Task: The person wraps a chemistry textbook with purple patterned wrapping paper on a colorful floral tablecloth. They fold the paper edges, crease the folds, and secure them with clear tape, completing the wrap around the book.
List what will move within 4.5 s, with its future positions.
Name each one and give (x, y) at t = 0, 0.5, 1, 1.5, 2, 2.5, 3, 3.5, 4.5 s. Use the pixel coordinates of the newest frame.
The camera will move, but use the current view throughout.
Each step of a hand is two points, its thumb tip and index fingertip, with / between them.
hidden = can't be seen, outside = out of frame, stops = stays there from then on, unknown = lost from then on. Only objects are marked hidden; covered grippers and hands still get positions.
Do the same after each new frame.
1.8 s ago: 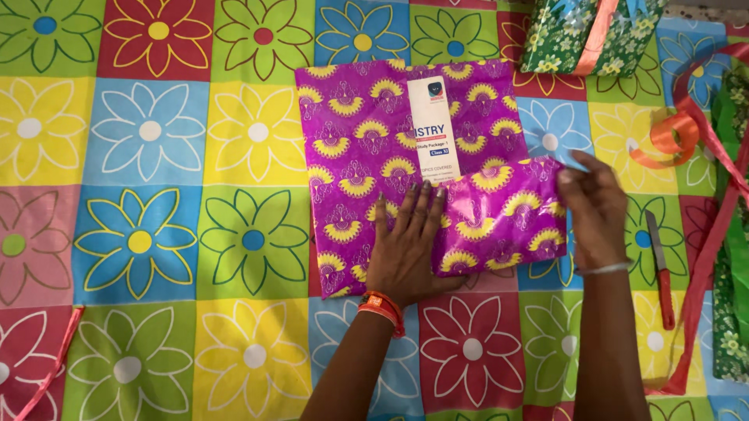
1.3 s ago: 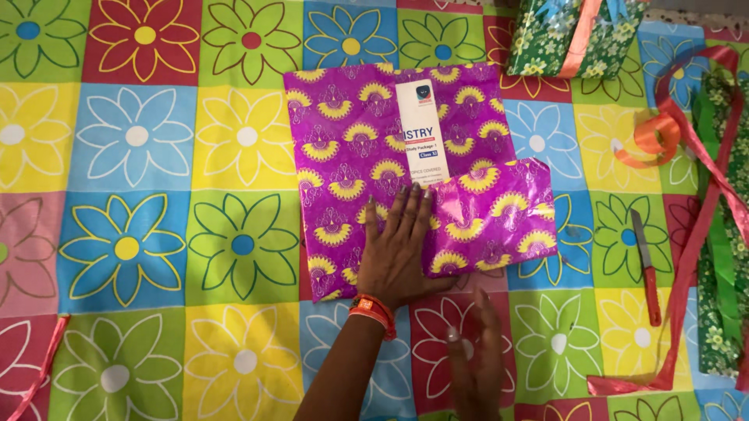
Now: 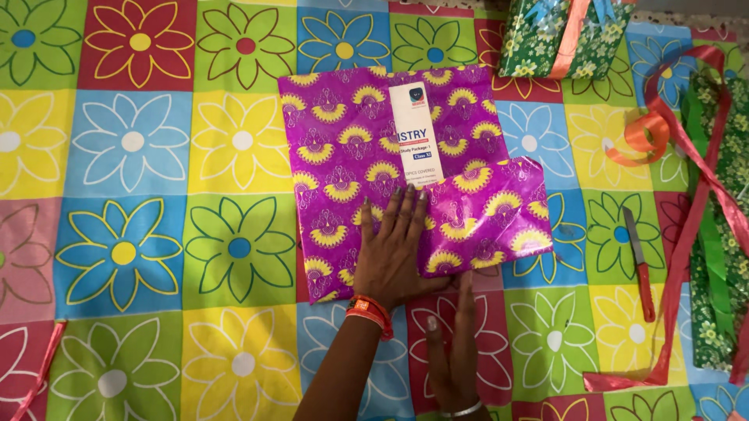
left hand: (457, 279)/(417, 195) (457, 278)/(418, 193) (458, 279)/(415, 192) (459, 280)/(415, 191) (457, 277)/(415, 191) (455, 282)/(415, 192) (454, 283)/(419, 193) (449, 253)/(420, 193) (447, 248)/(422, 193)
right hand: (430, 320)/(468, 280) (434, 307)/(464, 273) (441, 304)/(471, 273) (437, 299)/(469, 265) (449, 270)/(477, 242) (443, 239)/(478, 203) (439, 218)/(467, 179) (446, 212)/(457, 182) (503, 217)/(505, 195)

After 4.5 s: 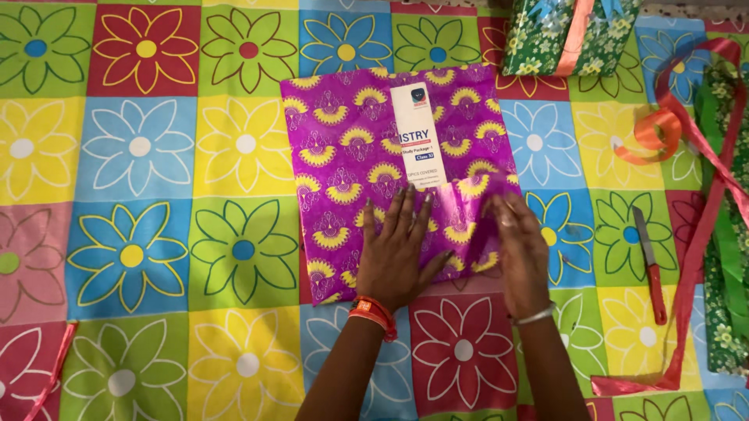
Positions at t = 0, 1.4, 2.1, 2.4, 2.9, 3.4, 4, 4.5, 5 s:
right hand: (506, 218)/(509, 195) (451, 278)/(476, 246) (446, 229)/(470, 190) (454, 240)/(473, 201) (456, 257)/(476, 220) (446, 217)/(465, 173) (471, 191)/(467, 174) (484, 233)/(476, 210) (474, 302)/(489, 270)

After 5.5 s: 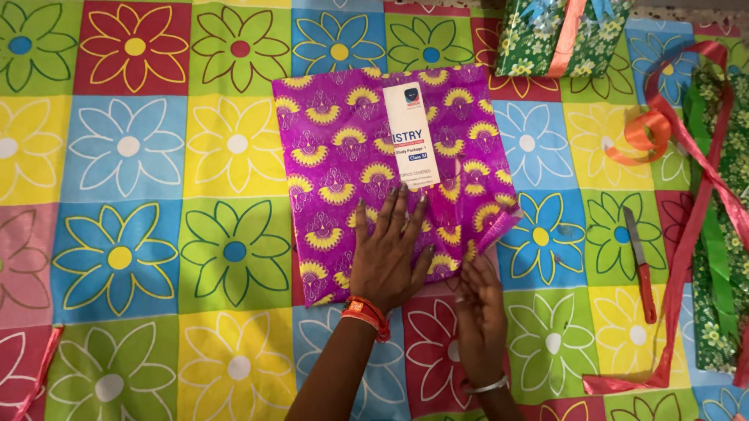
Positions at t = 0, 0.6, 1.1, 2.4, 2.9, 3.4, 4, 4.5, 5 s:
left hand: (432, 244)/(419, 196) (432, 244)/(420, 196) (432, 244)/(430, 200) (433, 248)/(427, 199) (434, 248)/(423, 195) (441, 246)/(421, 194) (449, 245)/(431, 193) (439, 241)/(428, 196) (433, 236)/(430, 197)
right hand: (462, 296)/(479, 259) (446, 281)/(474, 242) (439, 263)/(463, 225) (430, 231)/(456, 182) (422, 223)/(443, 169) (456, 252)/(478, 203) (447, 266)/(466, 226) (450, 259)/(459, 223) (446, 264)/(473, 220)

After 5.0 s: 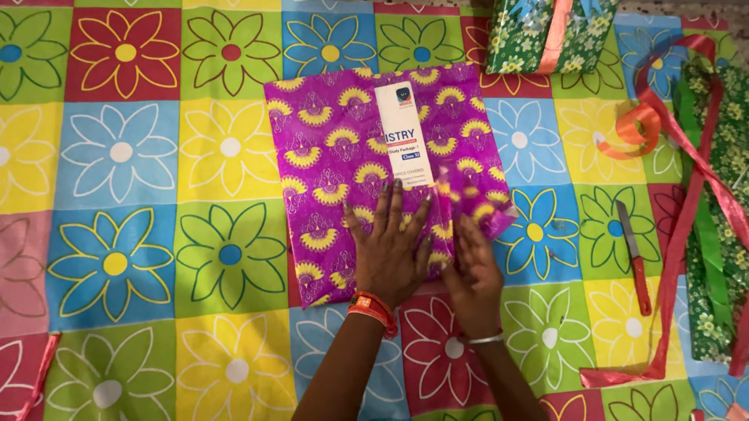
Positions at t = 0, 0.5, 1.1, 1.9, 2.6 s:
left hand: (429, 235)/(425, 197) (420, 230)/(409, 189) (432, 232)/(415, 191) (427, 236)/(419, 205) (425, 230)/(424, 192)
right hand: (443, 263)/(468, 218) (450, 260)/(472, 226) (444, 254)/(461, 228) (438, 245)/(445, 213) (420, 248)/(436, 211)

